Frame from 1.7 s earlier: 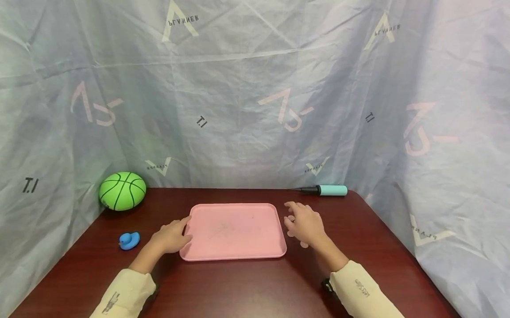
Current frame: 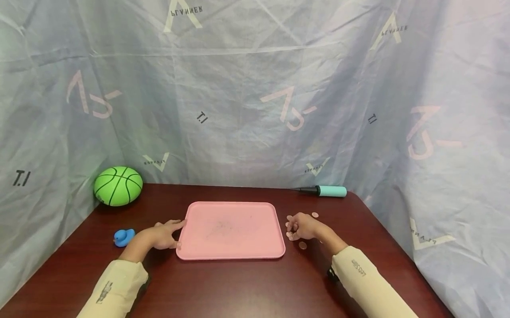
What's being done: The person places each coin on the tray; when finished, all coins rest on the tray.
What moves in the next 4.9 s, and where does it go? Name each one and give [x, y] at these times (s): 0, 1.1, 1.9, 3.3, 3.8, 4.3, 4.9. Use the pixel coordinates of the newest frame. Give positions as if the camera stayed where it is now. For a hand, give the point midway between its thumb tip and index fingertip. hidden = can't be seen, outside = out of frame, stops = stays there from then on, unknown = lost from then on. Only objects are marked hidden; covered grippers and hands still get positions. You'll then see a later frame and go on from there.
small copper coin: [289, 235] [291, 235] [285, 226] [246, 225] [236, 223] [221, 218] [213, 215]
right hand: [292, 236] [294, 237] [287, 228] [249, 226] [238, 224] [224, 220] [216, 216]

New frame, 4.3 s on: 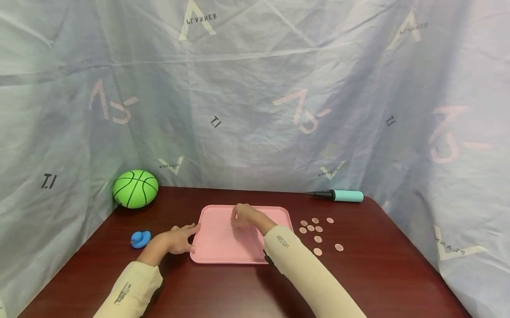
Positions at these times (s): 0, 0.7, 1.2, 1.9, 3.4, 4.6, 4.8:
small copper coin: [233, 222] [225, 218] [221, 215] stops
right hand: [236, 223] [228, 219] [224, 217] [225, 216] [285, 222] [319, 251] [319, 253]

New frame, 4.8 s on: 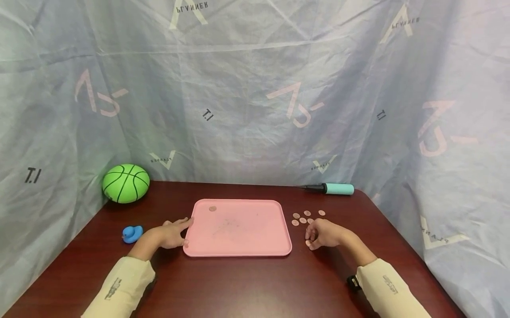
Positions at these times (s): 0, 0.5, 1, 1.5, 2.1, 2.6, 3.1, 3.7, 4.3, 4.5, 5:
small copper coin: [309, 243] [310, 243] [312, 244] [313, 244] [313, 246] [312, 246] [301, 236] [284, 231] [267, 232] [265, 230] [257, 227]
right hand: [311, 245] [312, 245] [316, 247] [315, 245] [319, 247] [316, 249] [304, 241] [286, 234] [271, 233] [268, 231] [258, 229]

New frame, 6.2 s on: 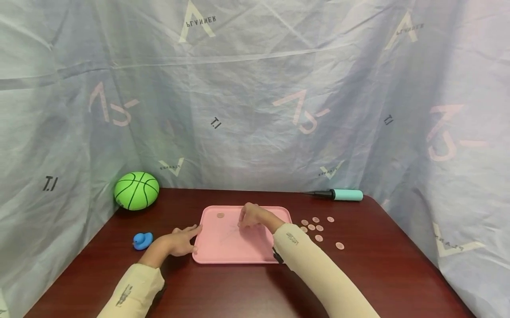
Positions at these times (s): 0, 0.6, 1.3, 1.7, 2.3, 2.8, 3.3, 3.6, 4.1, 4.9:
small copper coin: [240, 224] [231, 219] stops
right hand: [243, 226] [233, 220] [232, 217] [233, 218] [237, 215] [252, 213] [272, 215] [283, 215] [299, 221] [306, 230]

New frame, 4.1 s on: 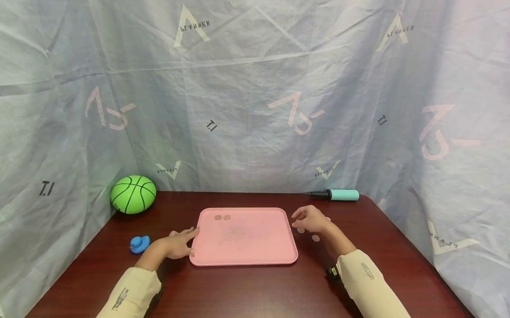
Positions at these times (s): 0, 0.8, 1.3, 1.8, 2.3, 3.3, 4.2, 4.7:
small copper coin: [300, 230] [300, 230] [300, 230] [300, 230] [301, 233] [300, 234] [281, 220] [263, 223]
right hand: [296, 222] [302, 230] [302, 231] [304, 231] [305, 235] [303, 238] [283, 220] [265, 224]

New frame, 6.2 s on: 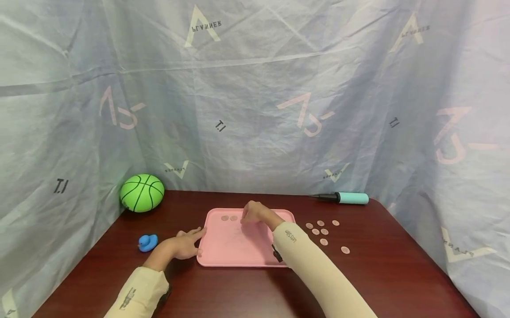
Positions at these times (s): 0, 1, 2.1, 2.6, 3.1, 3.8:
right hand: [246, 223] [244, 221] [254, 219] [274, 220] [297, 221] [311, 224]

